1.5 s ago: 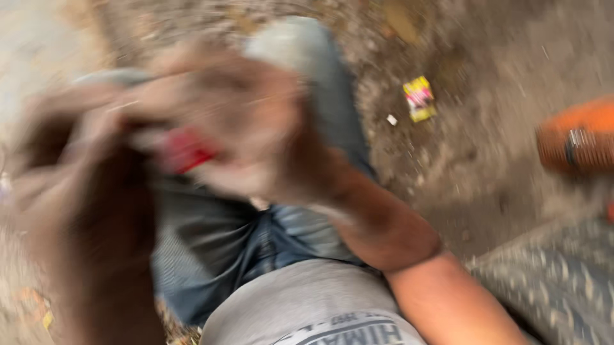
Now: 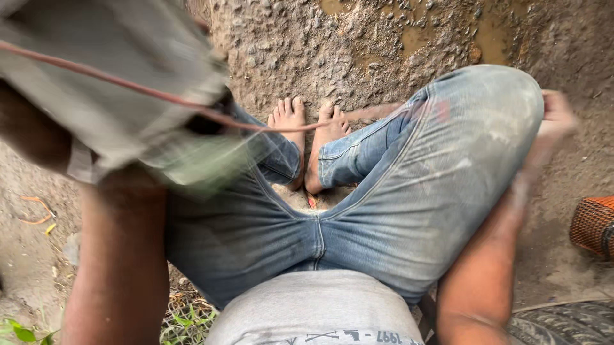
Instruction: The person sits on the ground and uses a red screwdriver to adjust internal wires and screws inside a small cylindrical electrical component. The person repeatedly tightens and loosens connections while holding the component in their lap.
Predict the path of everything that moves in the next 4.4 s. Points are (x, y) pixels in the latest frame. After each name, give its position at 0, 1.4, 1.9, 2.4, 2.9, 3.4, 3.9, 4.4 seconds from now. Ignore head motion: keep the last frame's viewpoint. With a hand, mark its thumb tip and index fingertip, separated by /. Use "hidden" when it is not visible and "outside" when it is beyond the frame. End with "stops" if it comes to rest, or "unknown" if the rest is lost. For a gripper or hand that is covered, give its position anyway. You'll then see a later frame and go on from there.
small metal electric motor with wires: (110, 81) (13, 131) (175, 127) (394, 188) (380, 180) (371, 170) (367, 171) (376, 169)
red screwdriver: hidden (289, 50) (372, 85) (506, 143) (598, 204) (536, 198) (534, 199) (553, 188)
left hand: (66, 135)/(70, 45) outside/(15, 85) (161, 173)/(98, 81) (374, 215)/(389, 171) (375, 208)/(370, 128) (372, 197)/(348, 105) (373, 195)/(349, 103) (374, 199)/(358, 100)
right hand: (508, 106)/(514, 104) (236, 56)/(242, 54) (354, 112)/(365, 113) (536, 120)/(506, 129) outside outside outside outside

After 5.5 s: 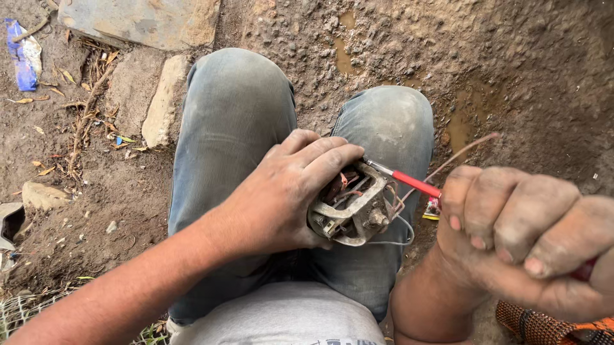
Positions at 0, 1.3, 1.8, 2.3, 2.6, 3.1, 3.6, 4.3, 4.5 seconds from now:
small metal electric motor with wires: (351, 201) (346, 200) (347, 193) (342, 197) (341, 199) (340, 199) (337, 199) (342, 192) (340, 197)
red screwdriver: (451, 196) (451, 188) (455, 176) (435, 175) (457, 174) (441, 178) (425, 174) (421, 191) (448, 174)
left hand: (331, 243)/(358, 149) (332, 234)/(356, 145) (336, 225)/(345, 135) (329, 229)/(341, 145) (326, 232)/(348, 144) (331, 225)/(347, 147) (326, 232)/(345, 150) (322, 234)/(349, 143) (320, 237)/(348, 146)
right hand: (611, 239)/(545, 260) outside/(562, 219) outside/(530, 217) outside/(531, 220) outside/(546, 199) outside/(514, 218) (591, 218)/(515, 207) outside/(507, 215) outside/(526, 196)

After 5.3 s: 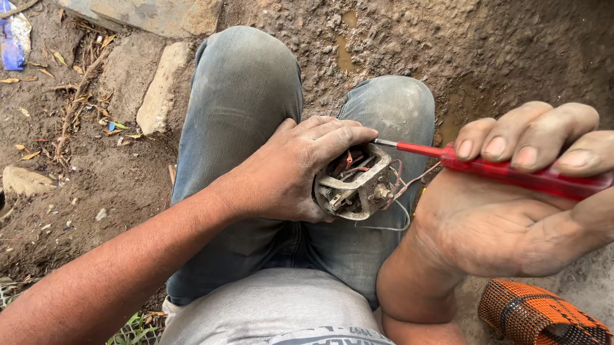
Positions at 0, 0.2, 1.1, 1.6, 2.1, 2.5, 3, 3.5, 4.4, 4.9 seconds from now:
small metal electric motor with wires: (353, 180) (354, 180) (352, 179) (353, 179) (352, 175) (351, 173) (355, 169) (366, 166) (365, 179) (364, 181)
red screwdriver: (465, 161) (461, 169) (466, 169) (463, 167) (448, 159) (451, 152) (454, 150) (456, 120) (475, 164) (482, 169)
left hand: (337, 214)/(371, 133) (336, 214)/(368, 133) (337, 213)/(367, 131) (342, 212)/(369, 132) (336, 208)/(365, 128) (330, 209)/(362, 122) (332, 202)/(368, 127) (337, 204)/(374, 122) (344, 215)/(377, 129) (350, 216)/(381, 133)
right hand: outside/(535, 189) outside/(532, 194) outside/(532, 193) outside/(531, 187) outside/(533, 176) outside/(512, 172) (555, 147)/(502, 153) (521, 123)/(504, 130) outside/(521, 186) outside/(543, 178)

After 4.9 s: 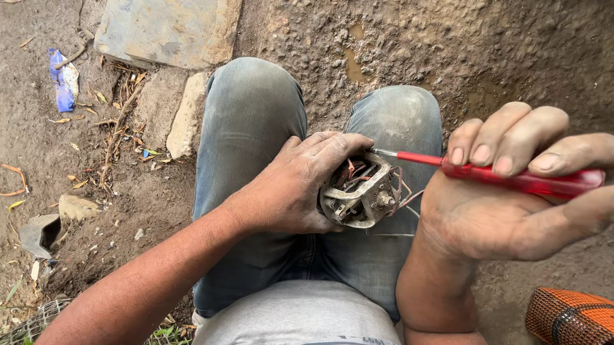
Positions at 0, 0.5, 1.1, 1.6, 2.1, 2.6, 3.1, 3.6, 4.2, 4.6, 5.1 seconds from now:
red screwdriver: (470, 172) (468, 165) (454, 178) (454, 174) (443, 171) (455, 167) (465, 161) (444, 176) (451, 170) (464, 177) (462, 170)
left hand: (347, 225)/(369, 142) (346, 224)/(367, 131) (348, 221)/(366, 143) (345, 219)/(366, 143) (342, 219)/(363, 141) (344, 223)/(366, 142) (345, 224)/(367, 143) (337, 223)/(361, 143) (339, 221)/(361, 144) (339, 217)/(367, 139) (338, 215)/(366, 140)
right hand: outside/(533, 176) outside/(534, 171) outside/(517, 194) outside/(525, 193) (607, 201)/(518, 202) outside/(535, 191) outside/(525, 187) (610, 224)/(514, 201) outside/(526, 190) outside/(547, 192) outside/(547, 189)

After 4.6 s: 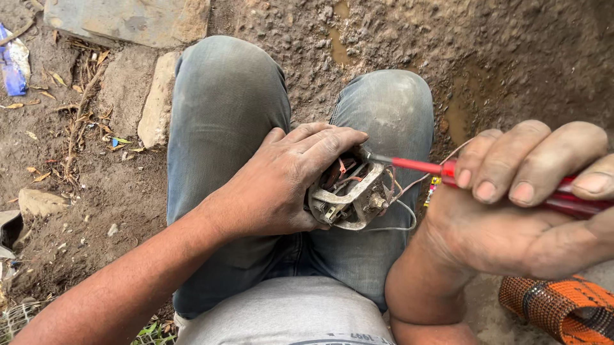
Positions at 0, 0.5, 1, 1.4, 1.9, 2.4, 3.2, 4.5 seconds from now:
small metal electric motor with wires: (347, 189) (347, 188) (346, 190) (347, 191) (347, 191) (348, 190) (347, 190) (350, 215)
red screwdriver: (465, 176) (461, 168) (458, 154) (446, 166) (466, 160) (464, 171) (452, 175) (479, 183)
left hand: (331, 217)/(361, 135) (329, 216)/(360, 136) (329, 219)/(361, 139) (331, 222)/(359, 133) (336, 221)/(357, 134) (338, 220)/(358, 132) (337, 220)/(359, 137) (343, 251)/(367, 151)
right hand: outside/(554, 196) outside/(553, 192) outside/(525, 172) outside/(531, 194) outside/(545, 173) outside/(548, 192) outside/(528, 189) outside/(547, 178)

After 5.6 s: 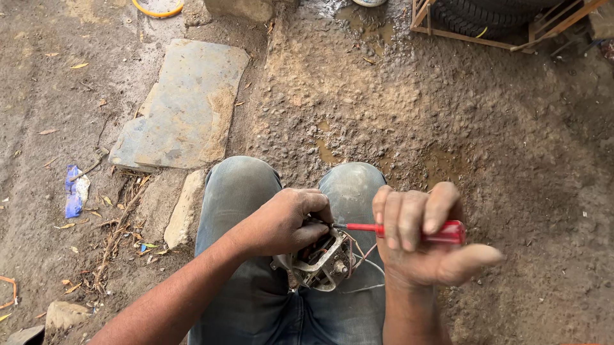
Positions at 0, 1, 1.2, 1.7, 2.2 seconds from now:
small metal electric motor with wires: (319, 257) (320, 256) (313, 233) (315, 237) (314, 240)
red screwdriver: (398, 231) (367, 284) (368, 232) (366, 246) (366, 250)
left hand: (320, 230)/(324, 223) (324, 226)/(325, 221) (322, 203)/(326, 195) (326, 207)/(327, 200) (324, 211)/(326, 201)
right hand: (491, 250)/(427, 242) (325, 283)/(350, 231) (329, 246)/(349, 212) (332, 252)/(349, 224) (332, 257)/(350, 226)

